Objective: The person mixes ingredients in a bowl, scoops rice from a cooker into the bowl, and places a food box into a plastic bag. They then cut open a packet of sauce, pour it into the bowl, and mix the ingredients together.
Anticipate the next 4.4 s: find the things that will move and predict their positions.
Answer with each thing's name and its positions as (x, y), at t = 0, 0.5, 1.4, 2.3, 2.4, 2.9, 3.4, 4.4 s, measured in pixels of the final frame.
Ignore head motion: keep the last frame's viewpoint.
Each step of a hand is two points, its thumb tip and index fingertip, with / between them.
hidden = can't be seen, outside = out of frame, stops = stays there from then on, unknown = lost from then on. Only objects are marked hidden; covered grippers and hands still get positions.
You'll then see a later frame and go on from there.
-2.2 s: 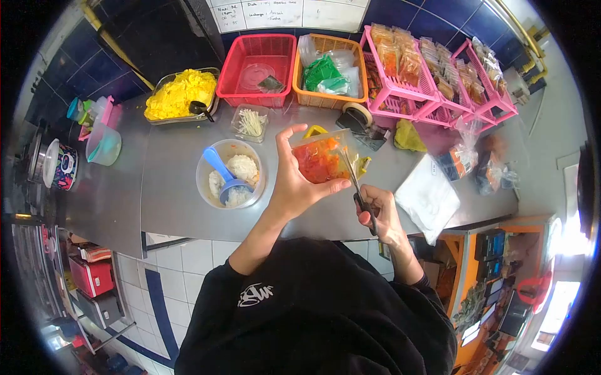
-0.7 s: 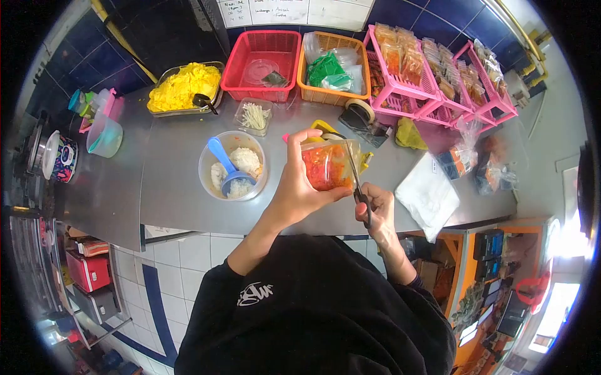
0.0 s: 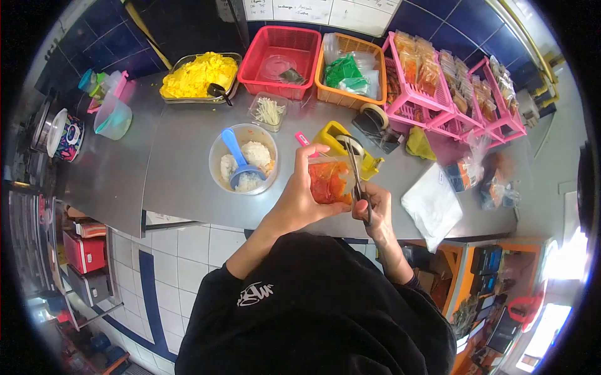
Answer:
clear packet of red sauce: (331, 182) (226, 161) (214, 163) (249, 142) (250, 141) (245, 143) (248, 143) (249, 139)
black-handled scissors: (359, 186) (330, 184) (316, 181) stops
left hand: (348, 209)/(325, 149) (248, 166)/(219, 145) (201, 154)/(201, 152) (244, 131)/(245, 128) (244, 133)/(245, 128) (239, 140)/(238, 137) (238, 139)/(235, 136) (237, 134)/(237, 132)
right hand: (357, 203)/(360, 207) (324, 196)/(339, 193) (218, 128)/(216, 131) (253, 136)/(252, 130) (253, 135)/(251, 130) (250, 135)/(249, 131) stops

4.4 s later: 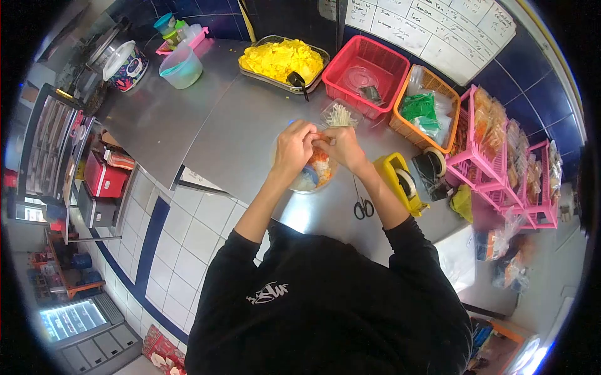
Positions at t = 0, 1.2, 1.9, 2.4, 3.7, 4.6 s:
clear packet of red sauce: (319, 142) (315, 137) (437, 290) hidden hidden hidden
blue plastic rice paddle: (309, 172) (309, 172) (309, 172) (309, 172) (309, 172) (306, 145)
yellow-green cloth: (461, 202) (461, 202) (465, 206) (467, 207) (449, 204) (414, 172)
left hand: (310, 132)/(312, 131) (312, 132)/(314, 128) (275, 123)/(266, 107) (467, 219)/(477, 207) (356, 210)/(352, 192) (276, 171)/(283, 148)
right hand: (319, 142)/(318, 136) (315, 140)/(319, 133) (437, 298)/(436, 294) (409, 317)/(404, 325) (458, 208)/(473, 197) (312, 159)/(319, 152)

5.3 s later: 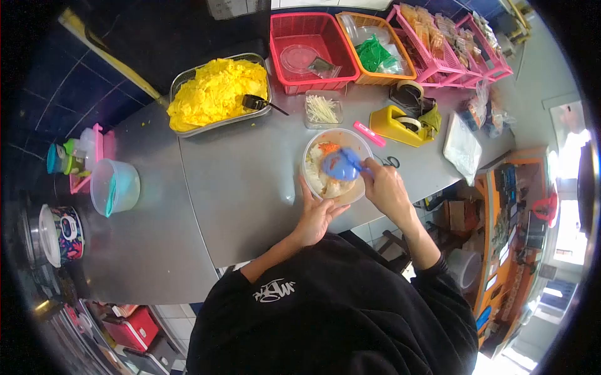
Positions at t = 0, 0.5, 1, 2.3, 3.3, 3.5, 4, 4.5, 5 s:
blue plastic rice paddle: (345, 164) (352, 181) (335, 148) (346, 178) (347, 162) (339, 179) (340, 155) (348, 178) (341, 175)
right hand: (363, 174)/(360, 164) (369, 179)/(363, 172) (352, 158)/(350, 149) (364, 177)/(357, 168) (369, 157)/(369, 156) (355, 168)/(356, 163) (362, 163)/(360, 159) (370, 171)/(368, 173) (364, 174)/(359, 167)

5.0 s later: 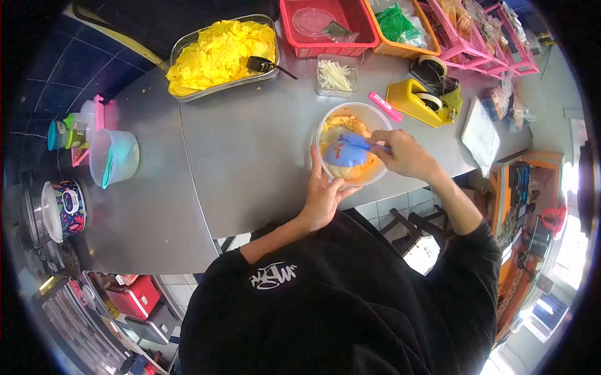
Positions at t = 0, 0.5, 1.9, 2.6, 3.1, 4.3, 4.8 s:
blue plastic rice paddle: (351, 148) (350, 145) (363, 154) (339, 160) (339, 145) (353, 126) (361, 158)
left hand: (344, 181)/(317, 145) (348, 181)/(325, 142) (332, 129)/(327, 107) (337, 184)/(317, 150) (354, 182)/(336, 155) (343, 179)/(337, 149) (331, 178)/(328, 147)
right hand: (377, 150)/(372, 141) (372, 157)/(368, 145) (381, 155)/(380, 149) (359, 161)/(357, 154) (361, 160)/(362, 151) (367, 138)/(368, 129) (377, 155)/(371, 146)

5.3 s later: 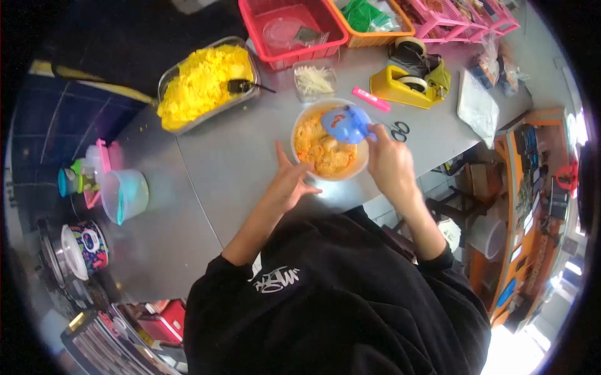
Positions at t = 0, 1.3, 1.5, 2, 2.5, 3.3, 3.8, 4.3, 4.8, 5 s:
translucent plastic bowl of rice: (332, 140) (323, 126) (321, 130) (324, 129) (322, 127) (336, 142) (336, 134) (330, 132) (333, 134) (339, 138)
blue plastic rice paddle: (348, 124) (309, 123) (320, 142) (314, 138) (326, 135) (331, 151) (341, 147) (323, 148) (340, 130) (326, 127)
left hand: (317, 166)/(297, 146) (325, 166)/(293, 135) (320, 167)/(288, 138) (332, 166)/(300, 147) (294, 127)/(283, 108) (333, 177)/(305, 145) (336, 170)/(307, 143) (294, 143)/(274, 127) (310, 154)/(294, 126) (333, 175)/(304, 143)
right hand: (363, 144)/(364, 132) (326, 130)/(322, 119) (339, 136)/(330, 126) (338, 148)/(333, 138) (344, 133)/(341, 126) (349, 150)/(341, 140) (356, 162)/(349, 150) (343, 148)/(339, 142) (363, 135)/(361, 129) (347, 140)/(347, 131)

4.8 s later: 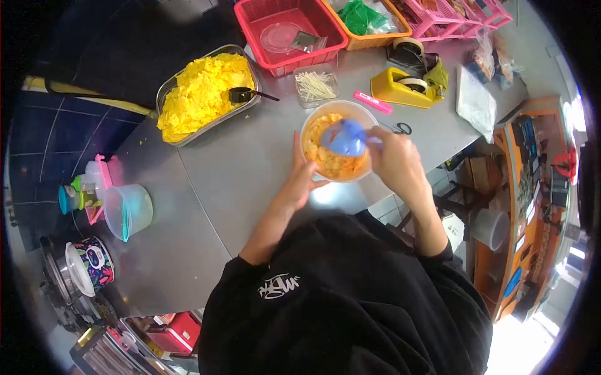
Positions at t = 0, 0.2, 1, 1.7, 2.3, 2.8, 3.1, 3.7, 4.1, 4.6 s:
translucent plastic bowl of rice: (340, 141) (347, 144) (344, 139) (357, 147) (359, 152) (354, 146) (352, 145) (366, 154) stops
blue plastic rice paddle: (347, 137) (332, 134) (333, 151) (348, 135) (363, 168) (360, 141) (353, 151) (364, 144) (357, 158) (369, 145)
left hand: (317, 162)/(299, 133) (342, 181)/(310, 151) (348, 177)/(322, 153) (350, 179)/(324, 156) (348, 184)/(336, 156) (330, 174)/(307, 159) (326, 160)/(313, 126) (364, 197)/(331, 161) (364, 192)/(330, 160) (360, 190)/(326, 159)
right hand: (371, 141)/(368, 135) (354, 146)/(353, 137) (353, 155)/(348, 145) (364, 150)/(365, 139) (380, 166)/(374, 156) (385, 151)/(383, 147) (369, 153)/(369, 148) (378, 165)/(380, 152) (379, 158)/(375, 159) (394, 161)/(387, 155)

